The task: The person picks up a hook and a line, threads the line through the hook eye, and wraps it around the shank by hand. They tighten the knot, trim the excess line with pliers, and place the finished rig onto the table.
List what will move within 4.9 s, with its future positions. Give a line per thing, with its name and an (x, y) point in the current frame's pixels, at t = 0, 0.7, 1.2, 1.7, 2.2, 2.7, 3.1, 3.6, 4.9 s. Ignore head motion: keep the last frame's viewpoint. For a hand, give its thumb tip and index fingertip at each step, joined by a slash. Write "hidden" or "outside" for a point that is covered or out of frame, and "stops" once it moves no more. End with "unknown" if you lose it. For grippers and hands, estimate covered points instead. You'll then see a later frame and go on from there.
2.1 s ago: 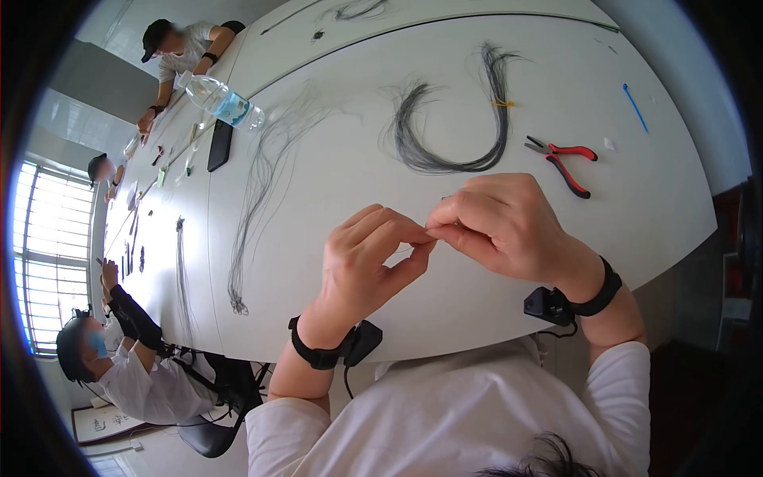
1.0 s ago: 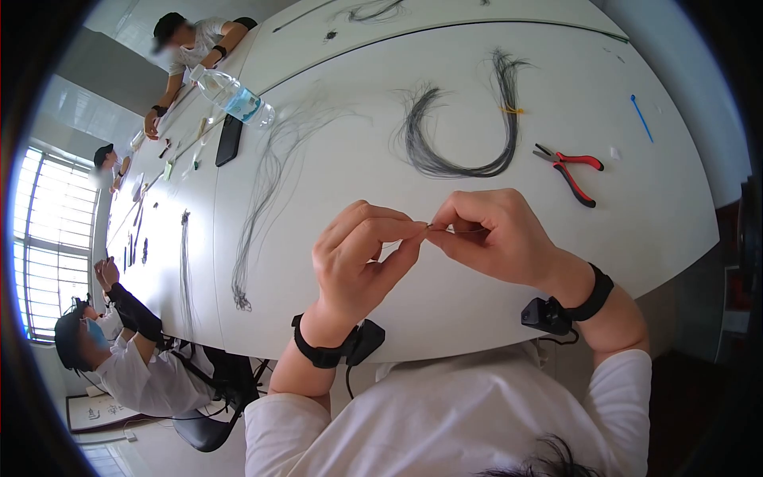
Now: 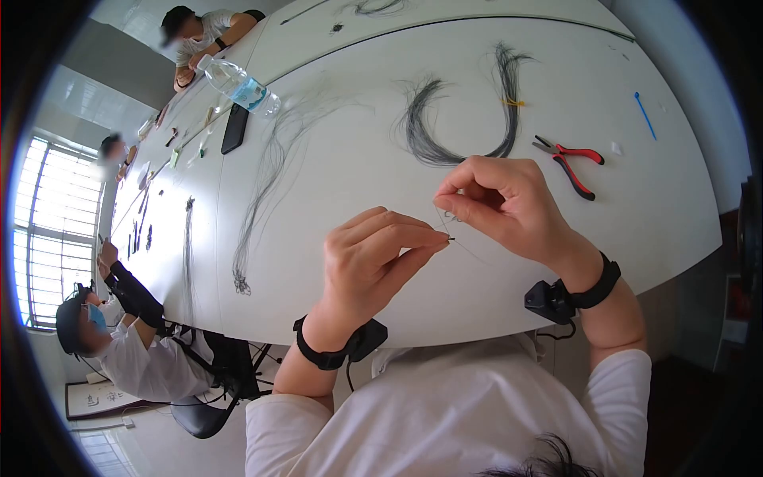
small dark fishing hook: (449, 238) (423, 206) (436, 224) (439, 228) (421, 209) (445, 228) (443, 228) (426, 211) (444, 234)
thin fishing line strand: (463, 247) (420, 223) (441, 229) (462, 235) (432, 216) (454, 228) (453, 231) (435, 217) (429, 223)
left hand: (433, 240)/(435, 238) (407, 217)/(408, 216) (423, 230)/(424, 229) (424, 234)/(424, 230) (408, 219)/(409, 214) (430, 235)/(428, 231) (429, 233)/(427, 230) (410, 220)/(410, 218) (429, 236)/(427, 233)
right hand: (445, 202)/(452, 200) (429, 239)/(441, 236) (446, 218)/(459, 214) (442, 209)/(452, 208) (442, 233)/(450, 237) (454, 216)/(466, 210) (444, 218)/(453, 214) (446, 238)/(456, 238) (444, 224)/(454, 221)

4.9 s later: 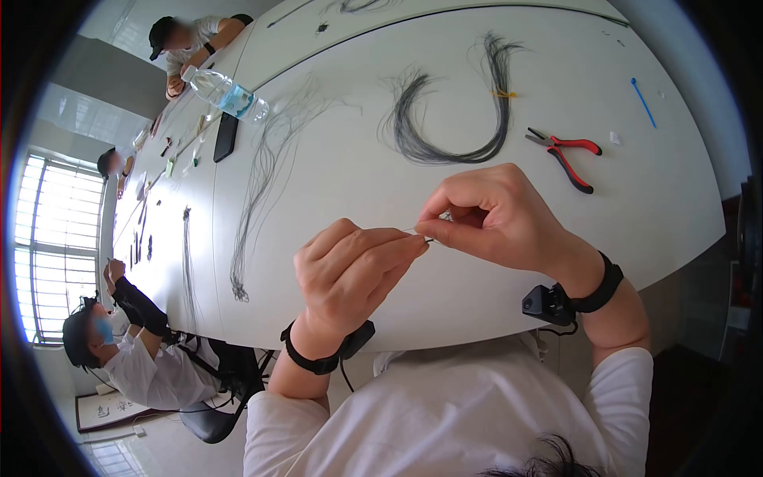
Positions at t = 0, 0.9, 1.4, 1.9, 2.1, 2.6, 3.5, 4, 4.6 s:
small dark fishing hook: (428, 241) (407, 215) (411, 214) (404, 208) (396, 202) (423, 227) (405, 218) (407, 218) (419, 237)
thin fishing line strand: (412, 230) (374, 240) (415, 233) (408, 232) (413, 191) (420, 223) (419, 213) (414, 230) (438, 246)
left hand: (414, 243)/(409, 242) (394, 220)/(389, 221) (395, 222)/(392, 220) (388, 220)/(382, 220) (381, 217)/(377, 217) (402, 236)/(400, 234) (388, 227)/(384, 230) (390, 227)/(385, 228) (398, 245)/(395, 241)
right hand: (428, 230)/(438, 227) (416, 225)/(423, 216) (421, 207)/(427, 219) (418, 216)/(424, 216) (421, 239)/(425, 230) (433, 217)/(438, 214) (420, 246)/(433, 242) (426, 260)/(432, 252) (432, 225)/(438, 223)

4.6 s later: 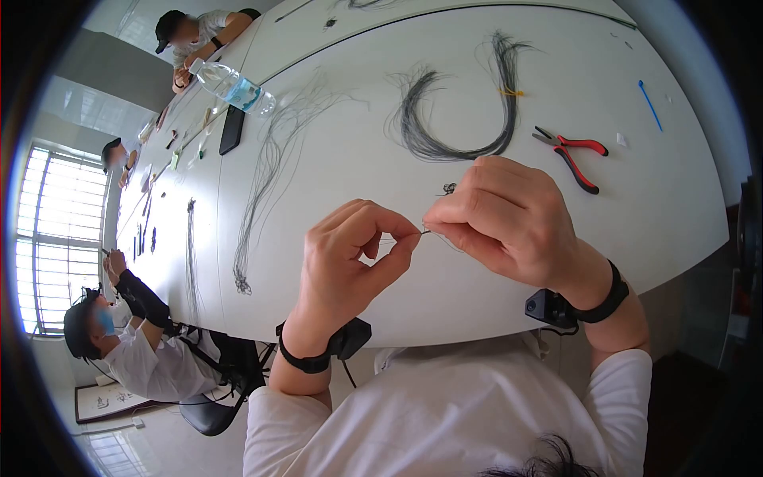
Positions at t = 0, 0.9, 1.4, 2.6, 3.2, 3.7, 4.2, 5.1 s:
small dark fishing hook: (424, 233) (409, 193) (425, 188) (430, 209) stops
thin fishing line strand: (444, 242) (417, 203) (412, 247) (433, 231) stops
left hand: (403, 240)/(400, 236) (398, 194)/(398, 194) (410, 192)/(413, 191) (419, 215)/(414, 211) stops

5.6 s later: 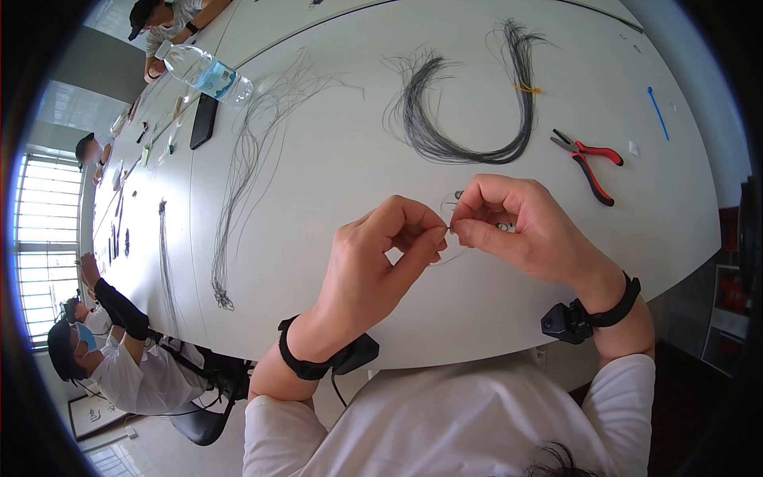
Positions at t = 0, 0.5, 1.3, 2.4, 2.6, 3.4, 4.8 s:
small dark fishing hook: (447, 227) (447, 227) (447, 227) (448, 228) (448, 228) (427, 202) (464, 256)
thin fishing line strand: (452, 258) (452, 258) (452, 258) (453, 257) (453, 257) (427, 271) (487, 261)
right hand: (459, 229)/(463, 230) (461, 228)/(461, 231) (462, 228)/(460, 231) (462, 228)/(462, 231) (461, 229)/(463, 230) (442, 242)/(446, 236) (469, 217)/(474, 212)

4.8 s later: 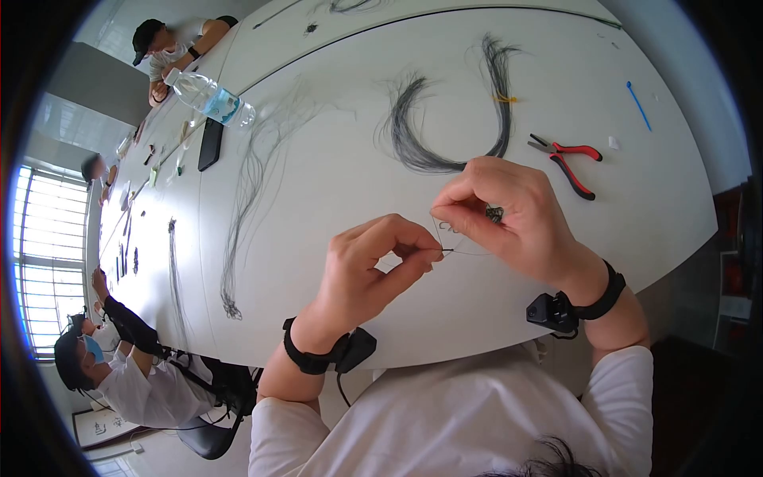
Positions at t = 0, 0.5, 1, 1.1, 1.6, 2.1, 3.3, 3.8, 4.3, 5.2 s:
small dark fishing hook: (446, 250) (410, 211) (377, 195) (368, 191) (285, 174) (293, 171) (363, 209) (367, 209) stops
thin fishing line strand: (465, 253) (424, 263) (411, 232) (415, 228) (381, 203) (392, 192) (398, 214) (383, 209) (378, 211) (401, 202)
red-handled pliers: (565, 157) (565, 157) (565, 157) (565, 157) (565, 157) (565, 157) (550, 142) (439, 221) (438, 223) (484, 215)
left hand: (430, 251)/(425, 249) (394, 218)/(392, 212) (366, 195)/(378, 193) (356, 193)/(371, 195) (277, 188)/(291, 178) (285, 184)/(294, 184) (351, 215)/(355, 213) (352, 214)/(353, 214) (354, 216)/(355, 217) (358, 214)/(364, 215)
right hand: (445, 214)/(448, 209) (436, 230)/(443, 230) (432, 245)/(436, 244) (435, 240)/(443, 239) (450, 243)/(480, 237) (466, 199)/(495, 201) (554, 167)/(555, 144) (452, 236)/(444, 197) (452, 238)/(442, 202) (494, 226)/(493, 199)

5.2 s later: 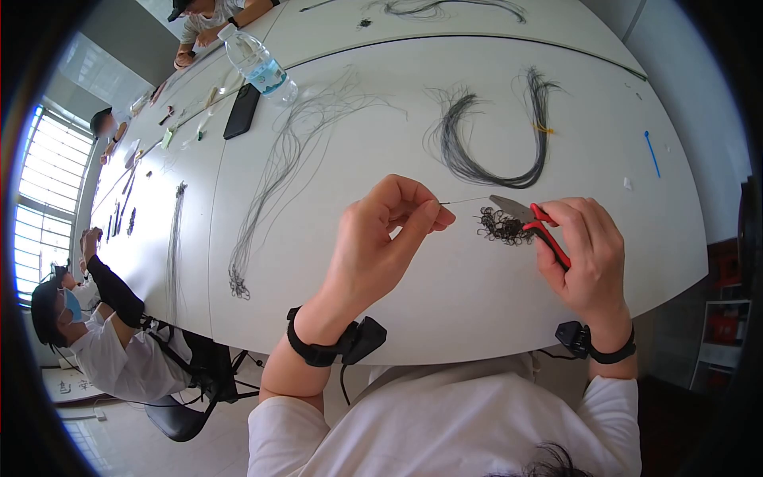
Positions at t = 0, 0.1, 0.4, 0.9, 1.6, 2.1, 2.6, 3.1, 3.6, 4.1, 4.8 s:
small dark fishing hook: (444, 203) (442, 201) (430, 191) (426, 189) (421, 187) (410, 176) (397, 167) (423, 187) (441, 196) (457, 217) (468, 216)
thin fishing line strand: (471, 199) (477, 195) (524, 171) (547, 179) (546, 181) (456, 204) (508, 214) (475, 230) (474, 218) (470, 240) (481, 235)
red-handled pliers: (536, 223) (552, 218) (636, 195) (668, 208) (673, 210) (641, 216) (678, 240) (568, 259) (577, 239) (584, 239) (584, 239)
left hand: (430, 204)/(432, 206) (428, 202)/(430, 204) (417, 193)/(419, 195) (413, 191)/(412, 192) (409, 188)/(409, 190) (393, 175)/(404, 179) (379, 168)/(391, 177) (408, 186)/(414, 192) (428, 195)/(429, 200) (450, 217)/(445, 216) (451, 219)/(453, 215)
right hand: (543, 234)/(550, 209) (555, 231)/(564, 206) (632, 206)/(638, 193) (667, 210)/(670, 215) (672, 213)/(674, 220) (644, 225)/(646, 218) (676, 241)/(681, 245) (572, 275)/(573, 251) (574, 248)/(575, 217) (468, 224)/(471, 213) (483, 217)/(488, 218)

